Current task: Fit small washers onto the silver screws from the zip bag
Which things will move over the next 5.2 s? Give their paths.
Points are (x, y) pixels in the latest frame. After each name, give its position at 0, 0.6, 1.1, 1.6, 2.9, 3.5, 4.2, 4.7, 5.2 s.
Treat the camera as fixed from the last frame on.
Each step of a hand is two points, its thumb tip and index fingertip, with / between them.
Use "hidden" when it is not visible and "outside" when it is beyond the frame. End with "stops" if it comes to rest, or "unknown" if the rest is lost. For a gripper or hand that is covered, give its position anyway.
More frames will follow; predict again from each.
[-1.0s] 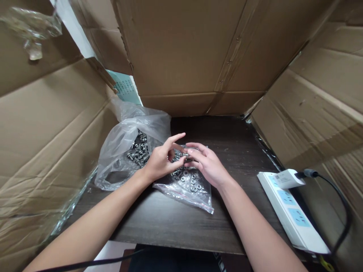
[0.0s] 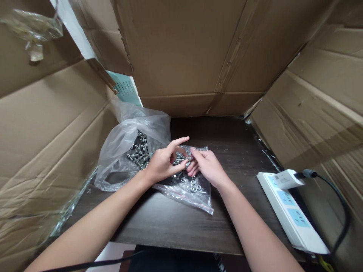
right hand: (186, 147)/(186, 162) (185, 150)/(184, 164) (185, 158)/(186, 146) (184, 158)/(184, 149) (185, 153)/(183, 149) (186, 150)/(182, 151) (185, 149)/(181, 156) (186, 150)/(184, 153) (187, 153)/(185, 147)

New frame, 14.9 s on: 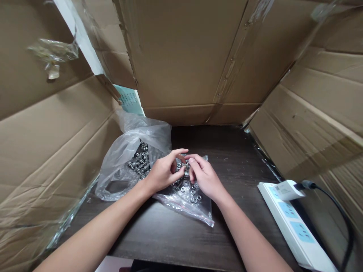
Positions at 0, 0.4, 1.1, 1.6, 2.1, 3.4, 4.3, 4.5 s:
left hand: (182, 167)/(187, 150) (183, 170)/(189, 153) (183, 167)/(189, 152) (183, 169)/(189, 150) (184, 168)/(186, 147) (182, 166)/(183, 144) stops
right hand: (188, 158)/(183, 160) (185, 164)/(185, 159) (184, 167)/(185, 159) (185, 162)/(183, 159) (187, 158)/(183, 159) (188, 158)/(184, 159) (185, 159)/(184, 166) (186, 161)/(186, 159)

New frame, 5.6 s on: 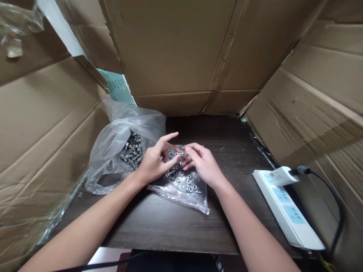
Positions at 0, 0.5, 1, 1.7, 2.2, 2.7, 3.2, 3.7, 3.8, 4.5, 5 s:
right hand: (183, 147)/(181, 151) (180, 157)/(182, 149) (182, 152)/(181, 148) (181, 152)/(181, 149) (185, 145)/(180, 151) (180, 150)/(178, 150) (182, 150)/(180, 147) (182, 149)/(181, 151) (179, 155)/(180, 146) (180, 155)/(181, 147) (181, 151)/(180, 148)

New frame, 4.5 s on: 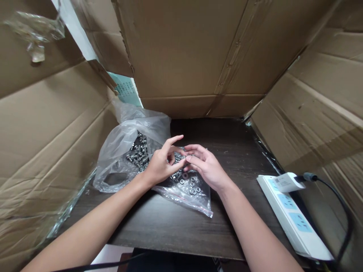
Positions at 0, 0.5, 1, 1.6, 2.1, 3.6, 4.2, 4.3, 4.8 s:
left hand: (185, 159)/(182, 136) (184, 158)/(181, 135) (185, 159)/(179, 161) (186, 159)/(180, 157) (183, 160)/(182, 155) (184, 160)/(183, 150) stops
right hand: (185, 156)/(185, 149) (186, 153)/(185, 150) (184, 154)/(183, 155) (186, 152)/(185, 154) (186, 150)/(185, 150) (183, 158)/(183, 150) (185, 152)/(183, 156) (184, 154)/(183, 153) (186, 153)/(184, 153)

